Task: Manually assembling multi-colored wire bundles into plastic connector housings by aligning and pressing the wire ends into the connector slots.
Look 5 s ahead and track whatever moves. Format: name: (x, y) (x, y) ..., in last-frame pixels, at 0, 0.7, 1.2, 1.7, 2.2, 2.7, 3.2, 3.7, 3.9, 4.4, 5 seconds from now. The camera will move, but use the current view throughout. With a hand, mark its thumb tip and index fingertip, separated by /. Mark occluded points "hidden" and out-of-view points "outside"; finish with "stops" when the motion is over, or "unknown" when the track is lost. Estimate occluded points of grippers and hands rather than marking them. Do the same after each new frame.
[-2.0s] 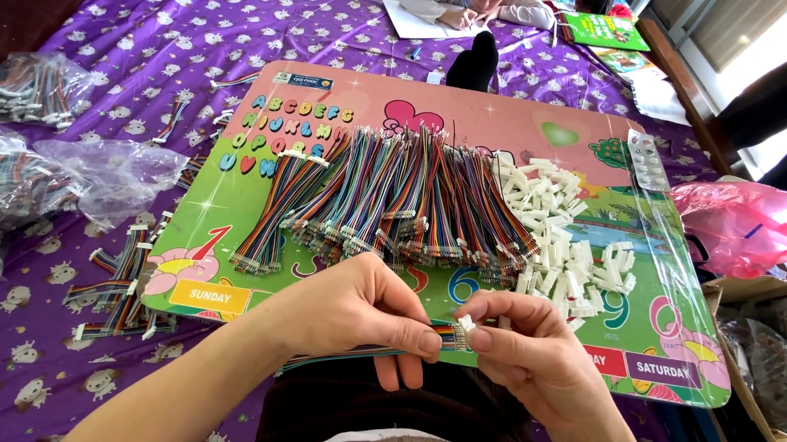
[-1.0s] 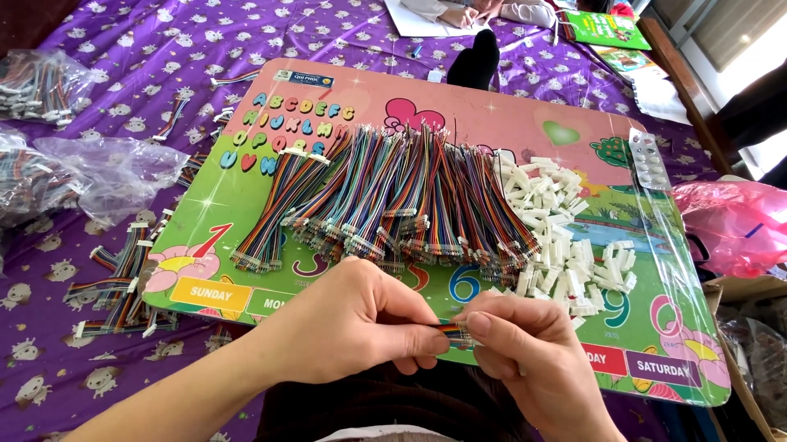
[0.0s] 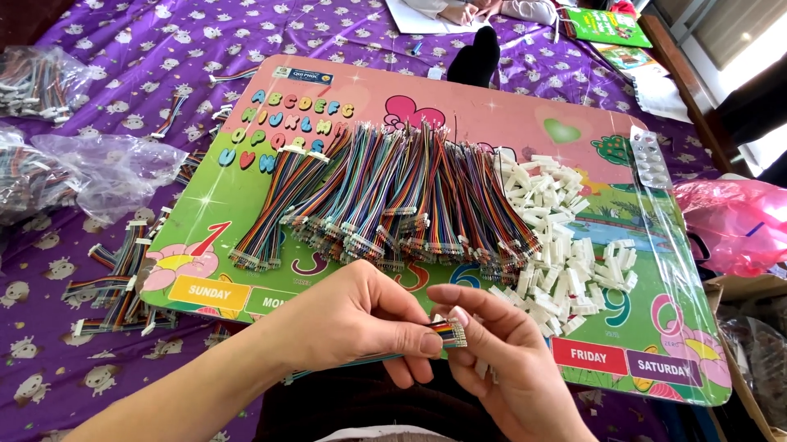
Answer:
multi-colored wire bundle: (366, 357) (364, 357) (362, 355) (433, 340) (432, 336) (354, 361) (352, 361) (425, 344) (349, 362) (421, 337) (340, 358)
white plastic connector housing: (459, 319) (458, 328) (456, 330) (456, 332) (453, 327) (449, 340) (450, 346) (447, 339) (444, 339) (441, 332) (431, 341)
left hand: (433, 348)/(435, 358) (427, 352)/(424, 366) (422, 353)/(418, 365) (420, 355)/(412, 374) (417, 352)/(418, 366) (417, 359)/(413, 370) (415, 363)/(407, 375) (412, 356)/(399, 378) (410, 361)/(401, 375) (412, 355)/(395, 372) (403, 356)/(395, 370)
right hand: (460, 316)/(435, 295) (471, 337)/(452, 321) (469, 339)/(449, 326) (468, 342)/(451, 327) (464, 337)/(450, 323) (456, 352)/(444, 339) (459, 355)/(448, 345) (458, 346)/(447, 336) (454, 348)/(442, 337) (446, 343)/(439, 330) (440, 356)/(431, 338)

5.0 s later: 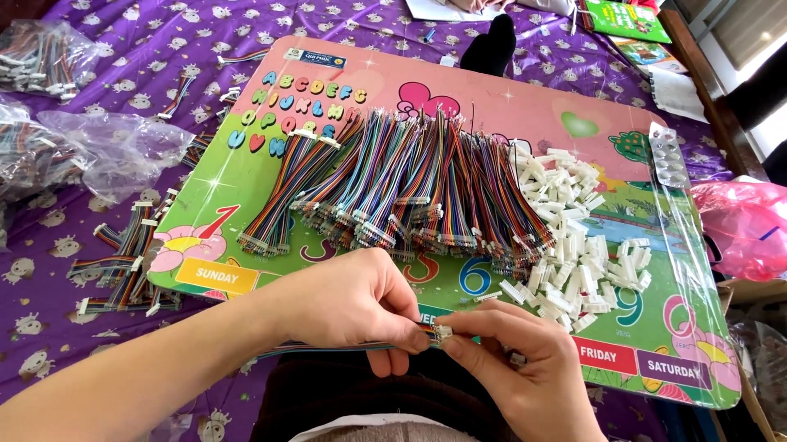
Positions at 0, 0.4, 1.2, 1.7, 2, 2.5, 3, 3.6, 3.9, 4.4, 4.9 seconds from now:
multi-colored wire bundle: (350, 347) (427, 329) (422, 326) (424, 327) (423, 322) (427, 322) (432, 326) (287, 290) (418, 314) (420, 311) (295, 277)
white plastic connector housing: (443, 333) (444, 328) (438, 327) (441, 326) (440, 321) (441, 322) (444, 326) (449, 313) (450, 312) (451, 311) (449, 306)
left hand: (415, 348)/(406, 362) (416, 339)/(396, 344) (415, 339)/(392, 343) (409, 338)/(386, 352) (415, 336)/(392, 351) (413, 339)/(389, 368) (420, 340)/(387, 366) (426, 322)/(408, 325) (428, 330)/(403, 322) (434, 327)/(412, 329) (429, 308)/(414, 310)
right hand: (451, 348)/(442, 330) (450, 343)/(444, 331) (443, 340)/(436, 331) (451, 335)/(440, 324) (448, 334)/(439, 316) (444, 339)/(438, 325) (447, 344)/(441, 331) (453, 327)/(447, 307) (458, 325)/(449, 306) (459, 323)/(449, 306) (456, 317)/(448, 301)

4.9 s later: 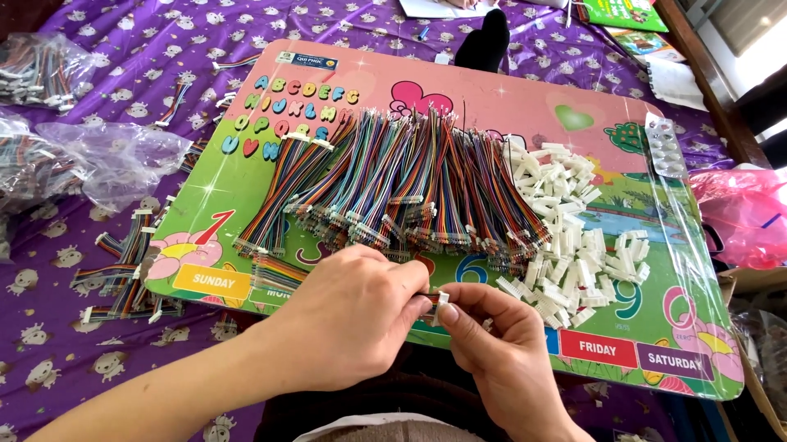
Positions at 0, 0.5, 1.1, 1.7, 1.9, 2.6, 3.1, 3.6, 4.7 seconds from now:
multi-colored wire bundle: (285, 277) (290, 268) (316, 280) (310, 272) (309, 274) (306, 300) (307, 296) (253, 165) (241, 184)
white plastic connector housing: (441, 302) (447, 288) (454, 290) (453, 282) (453, 281) (454, 286) (455, 290) (289, 114) (267, 123)
left hand: (419, 304)/(405, 307) (424, 307)/(429, 286) (422, 314)/(431, 292) (423, 299)/(418, 301) (426, 304)/(421, 302) (437, 306)/(457, 281) (439, 299)/(452, 284) (256, 189)/(253, 145) (465, 291)/(485, 282)
right hand: (449, 313)/(440, 298) (459, 294)/(447, 280) (467, 284)/(455, 270) (467, 286)/(454, 269) (468, 286)/(455, 271) (467, 288)/(457, 271) (468, 287)/(458, 270) (494, 274)/(500, 251) (489, 299)/(455, 265)

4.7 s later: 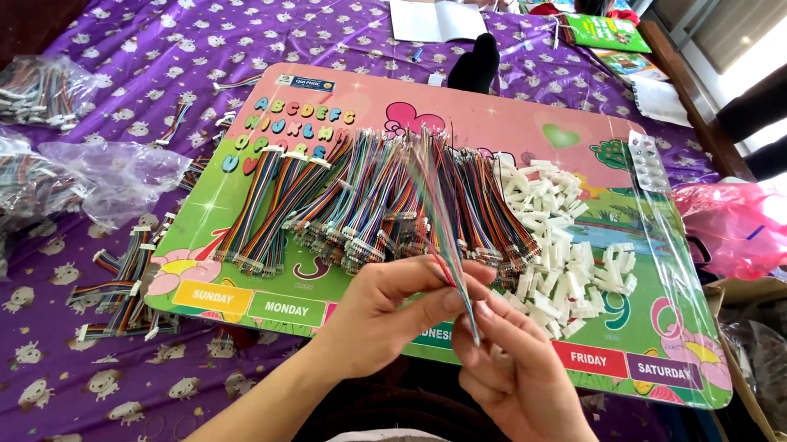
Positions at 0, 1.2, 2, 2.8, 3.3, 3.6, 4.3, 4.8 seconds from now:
multi-colored wire bundle: (443, 233) (410, 297) (400, 390) (453, 330) (397, 393) (395, 393) (396, 388) (403, 392)
left hand: (459, 304)/(478, 295) (420, 233)/(446, 227) (468, 349)/(480, 352) (464, 357)/(469, 356) (459, 364)/(472, 364) (458, 366)/(470, 368) (457, 357)/(468, 355) (452, 352)/(459, 365)
right hand: (484, 312)/(452, 280) (409, 391)/(399, 390) (481, 328)/(470, 315) (482, 353)/(468, 333) (480, 342)/(471, 338) (474, 335)/(473, 340) (468, 332)/(448, 327) (447, 342)/(442, 333)

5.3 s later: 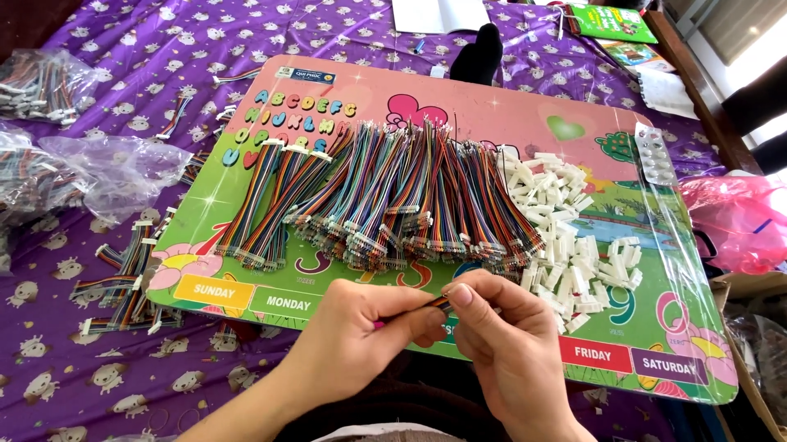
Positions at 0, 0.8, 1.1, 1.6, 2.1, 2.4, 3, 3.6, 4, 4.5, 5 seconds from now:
multi-colored wire bundle: (418, 309) (363, 366) (356, 373) (344, 368) (343, 369) (414, 353) (411, 349) (413, 345) (412, 349) (412, 354) (425, 321)
white plastic connector housing: hidden (442, 317) (444, 346) (442, 345) (438, 346) (437, 345) (434, 343) (432, 343) (426, 346) (436, 348) (442, 317)
left hand: (433, 324)/(451, 314) (415, 356)/(418, 368) (416, 367)/(423, 377) (407, 370)/(407, 380) (403, 370)/(398, 383) (402, 366)/(400, 380) (402, 366)/(394, 384) (399, 359)/(390, 379) (397, 363)/(387, 386) (394, 356)/(392, 365) (412, 333)/(394, 352)
right hand: (464, 295)/(453, 294) (451, 321)/(422, 286) (442, 344)/(424, 313) (456, 351)/(441, 345) (452, 352)/(435, 346) (450, 354)/(435, 345) (447, 353)/(432, 343) (439, 356)/(431, 342) (431, 363)/(427, 348) (440, 360)/(435, 346) (447, 330)/(441, 310)

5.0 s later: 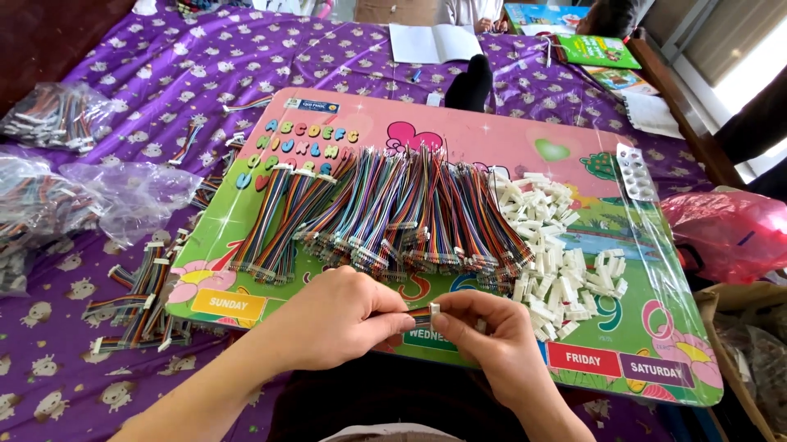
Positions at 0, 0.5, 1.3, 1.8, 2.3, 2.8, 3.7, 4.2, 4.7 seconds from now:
multi-colored wire bundle: (418, 316) (426, 317) (418, 308) (299, 298) (298, 308) (297, 306) (271, 303) (288, 207) (237, 241)
white plastic connector housing: (434, 313) (440, 314) (443, 308) (445, 305) (445, 306) (448, 308) (430, 286) (354, 236) (273, 182)
left hand: (406, 324)/(391, 342) (417, 328)/(412, 347) (413, 318)/(403, 323) (417, 312)/(408, 310) (420, 320)/(409, 312) (422, 318)/(417, 317) (405, 285)/(413, 286) (314, 204)/(310, 155) (411, 289)/(425, 272)
right hand: (438, 325)/(433, 307) (441, 323)/(437, 306) (446, 315)/(440, 302) (448, 309)/(442, 297) (448, 312)/(441, 300) (454, 314)/(443, 302) (449, 313)/(437, 298) (479, 257)/(486, 256) (544, 254)/(545, 255)

